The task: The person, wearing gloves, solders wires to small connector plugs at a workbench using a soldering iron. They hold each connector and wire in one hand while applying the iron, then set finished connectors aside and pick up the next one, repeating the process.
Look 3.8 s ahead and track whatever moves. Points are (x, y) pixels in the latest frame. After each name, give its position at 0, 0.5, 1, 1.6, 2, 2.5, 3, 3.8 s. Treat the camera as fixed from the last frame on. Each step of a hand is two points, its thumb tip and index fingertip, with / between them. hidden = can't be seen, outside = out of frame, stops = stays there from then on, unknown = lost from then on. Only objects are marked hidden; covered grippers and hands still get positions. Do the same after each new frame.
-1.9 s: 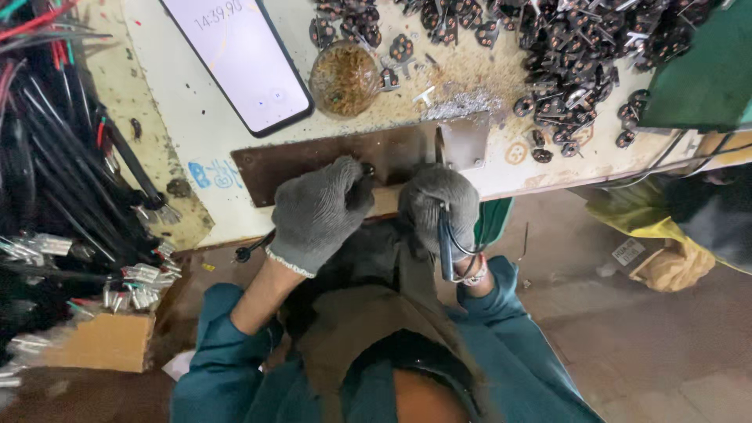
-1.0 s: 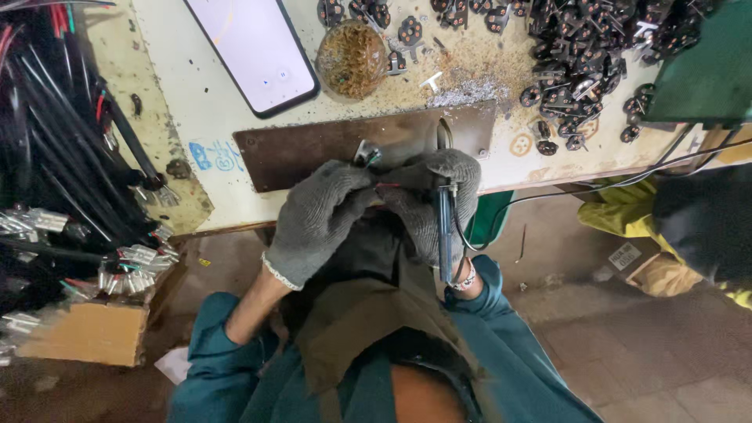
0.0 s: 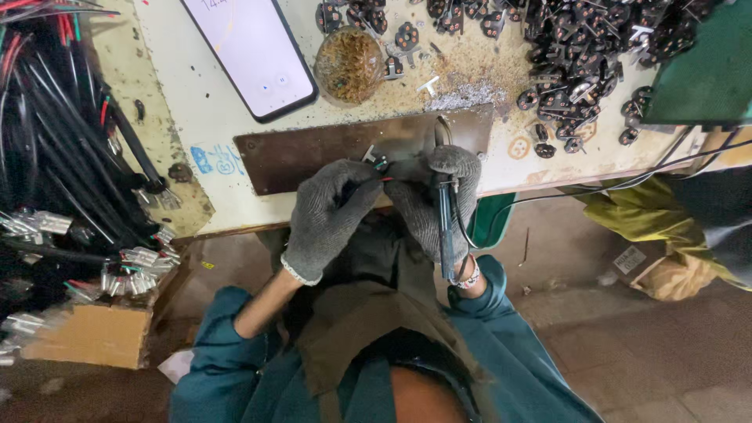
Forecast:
blue-handled soldering iron: (445, 202) (465, 200) (424, 210) (422, 209) (424, 204) (432, 232) (428, 230) (422, 233)
black cable with colored wires: (353, 190) (306, 93) (346, 201) (351, 194) (347, 191) (320, 201) stops
round black connector plug: (376, 160) (311, 34) (371, 168) (379, 166) stops
left hand: (373, 187)/(372, 180) (334, 83)/(326, 73) (369, 200)/(365, 188) (369, 184)/(366, 163) (372, 176)/(368, 163) (370, 173)/(369, 164) (374, 184)/(370, 171) (373, 187)/(370, 168)
right hand: (390, 189)/(426, 157) (417, 173)/(462, 165) (382, 199)/(404, 180) (378, 209)/(405, 181) (382, 185)/(393, 164) (403, 211)/(404, 198) (409, 206)/(407, 202) (395, 222)/(399, 209)

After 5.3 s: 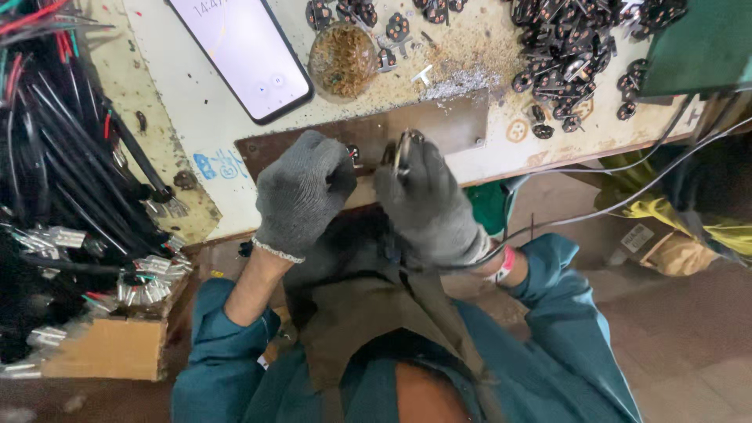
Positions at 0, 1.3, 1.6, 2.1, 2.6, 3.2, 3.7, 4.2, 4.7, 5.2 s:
blue-handled soldering iron: (397, 194) (458, 170) (455, 175) (446, 179) (445, 212) (475, 199) (436, 203) (448, 213) (451, 228) (453, 201)
black cable with colored wires: hidden hidden hidden hidden (331, 234) (215, 194) (345, 218) (340, 216) (344, 216) (346, 221)
round black connector plug: (414, 139) hidden (408, 126) (400, 129) (410, 131) stops
black cable with colored wires: hidden hidden hidden (146, 163) (221, 143) (151, 126) (164, 134) stops
left hand: (344, 170)/(337, 166) (446, 178)/(447, 109) (151, 191)/(127, 175) (118, 191)/(72, 160) (370, 203)/(380, 191) (224, 180)/(223, 170) (366, 212)/(361, 200) (364, 200)/(357, 188) (371, 206)/(370, 191) (376, 211)/(369, 199)
right hand: (390, 169)/(380, 142) (431, 146)/(456, 139) (429, 146)/(450, 141) (416, 148)/(428, 142) (445, 173)/(418, 154) (459, 166)/(456, 159) (378, 201)/(417, 165) (381, 199)/(382, 187) (387, 205)/(396, 192) (395, 203)/(435, 168)

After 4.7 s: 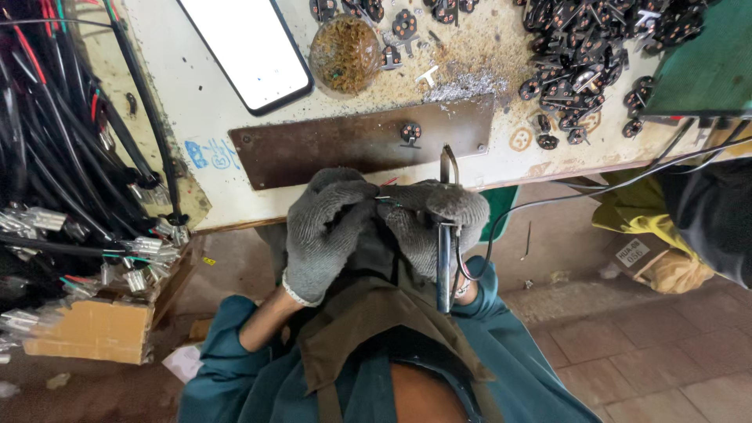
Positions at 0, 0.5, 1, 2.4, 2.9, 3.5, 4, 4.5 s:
blue-handled soldering iron: (447, 233) (451, 206) (473, 200) (445, 214) (442, 219) (443, 214) (432, 217) (439, 219)
black cable with colored wires: (338, 214) (340, 219) (343, 198) (318, 193) stops
round black connector plug: (410, 133) (410, 133) (410, 133) (388, 150) stops
left hand: (367, 205)/(366, 191) (372, 211)/(365, 199) (372, 181)/(364, 172) (381, 169)/(376, 151) (385, 160)/(376, 146) (384, 168)/(379, 151) (383, 165)/(376, 150) (387, 172)/(378, 152)
right hand: (384, 205)/(393, 193) (391, 204)/(435, 172) (431, 163)/(438, 168) (423, 194)/(426, 183) (419, 195)/(419, 189) (417, 191)/(425, 187) (399, 211)/(408, 191) (411, 198)/(420, 190)

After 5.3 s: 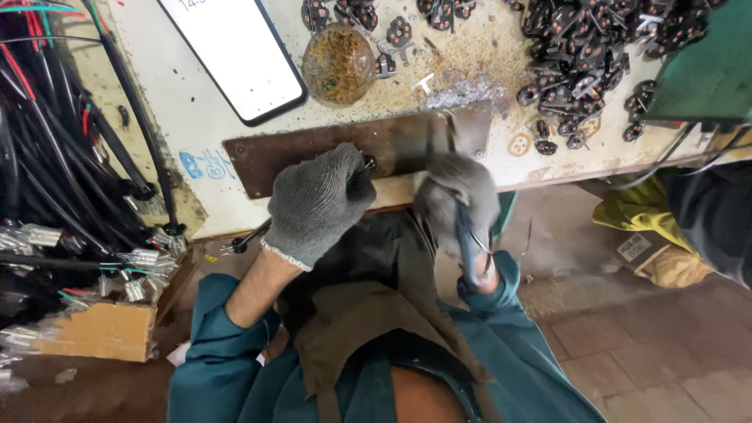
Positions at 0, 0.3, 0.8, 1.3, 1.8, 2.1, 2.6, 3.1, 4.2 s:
blue-handled soldering iron: (461, 214) (440, 197) (387, 231) (441, 209) (448, 206) (449, 206) (457, 199) (417, 204) (438, 231)
black cable with colored wires: (305, 204) (303, 205) (327, 196) (340, 200) (344, 204) (345, 204) (280, 105) (345, 208) (318, 202)
round black connector plug: (368, 162) (369, 163) (370, 157) (367, 153) (365, 160) (370, 164) (291, 23) (373, 171) (377, 162)
left hand: (363, 178)/(356, 163) (368, 182)/(357, 169) (368, 170)/(358, 165) (365, 194)/(355, 171) (371, 205)/(369, 191) (374, 199)/(374, 192) (330, 65)/(325, 64) (372, 209)/(367, 199) (365, 174)/(361, 161)
right hand: (413, 185)/(424, 168) (384, 175)/(389, 156) (388, 206)/(384, 199) (389, 190)/(397, 179) (390, 201)/(400, 191) (390, 199)/(398, 186) (414, 168)/(421, 156) (387, 190)/(395, 175) (405, 205)/(402, 189)

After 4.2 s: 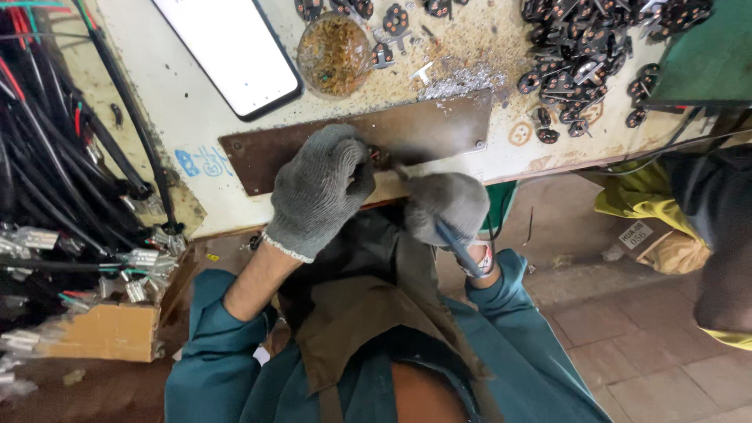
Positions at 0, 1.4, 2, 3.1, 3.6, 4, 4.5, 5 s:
blue-handled soldering iron: (439, 223) (422, 228) (420, 221) (423, 180) (394, 204) (433, 192) (466, 170) (461, 174)
black cable with colored wires: (317, 197) (318, 200) (316, 198) (298, 196) (294, 200) (303, 201) (412, 161) hidden
round black connector plug: (376, 155) (375, 154) (374, 156) (345, 150) (349, 151) (371, 160) hidden hidden
black cable with colored wires: (141, 127) (141, 127) (141, 127) (141, 127) (141, 127) (141, 127) (141, 127) (161, 122)
left hand: (364, 168)/(360, 155) (367, 173)/(366, 157) (367, 178)/(364, 160) (339, 165)/(333, 158) (347, 165)/(339, 155) (369, 181)/(360, 164) (296, 179)/(293, 144) (194, 151)/(166, 133)
right hand: (406, 198)/(402, 182) (394, 208)/(400, 201) (395, 208)/(400, 197) (393, 152)/(414, 146) (387, 175)/(384, 161) (411, 165)/(431, 146) (434, 142)/(462, 136) (425, 151)/(455, 145)

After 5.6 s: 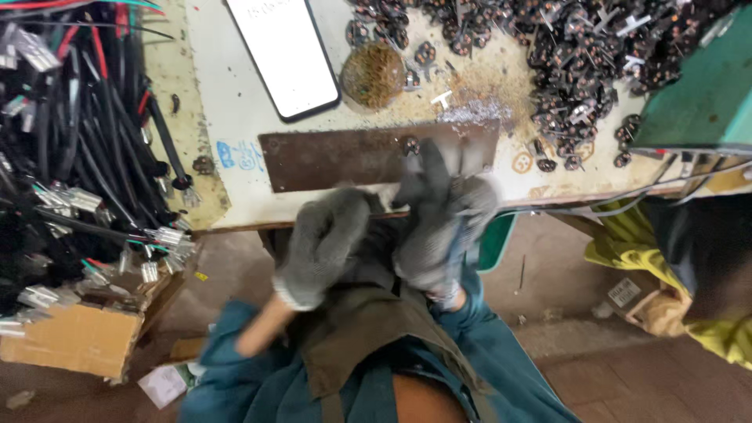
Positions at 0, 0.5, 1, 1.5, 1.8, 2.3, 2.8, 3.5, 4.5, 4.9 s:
blue-handled soldering iron: (458, 229) (446, 218) (430, 208) (436, 212) (445, 218) (456, 209) (455, 204) (461, 219) (439, 234) (444, 232)
black cable with colored wires: (335, 223) (323, 208) (314, 201) (355, 214) (349, 214) (359, 218) (322, 122) (321, 199) stops
left hand: (384, 218)/(381, 202) (348, 201)/(346, 194) (343, 191)/(346, 184) (369, 217)/(369, 193) (372, 213)/(370, 205) (385, 202)/(387, 207) (354, 103)/(344, 101) (380, 178)/(376, 166) (388, 180)/(379, 170) (392, 180)/(387, 168)
right hand: (413, 203)/(422, 179) (404, 204)/(438, 182) (376, 197)/(390, 184) (385, 200)/(406, 180) (394, 213)/(428, 175) (403, 203)/(422, 193) (407, 181)/(437, 175) (415, 207)/(432, 188) (417, 209)/(418, 204) (420, 204)/(421, 201)

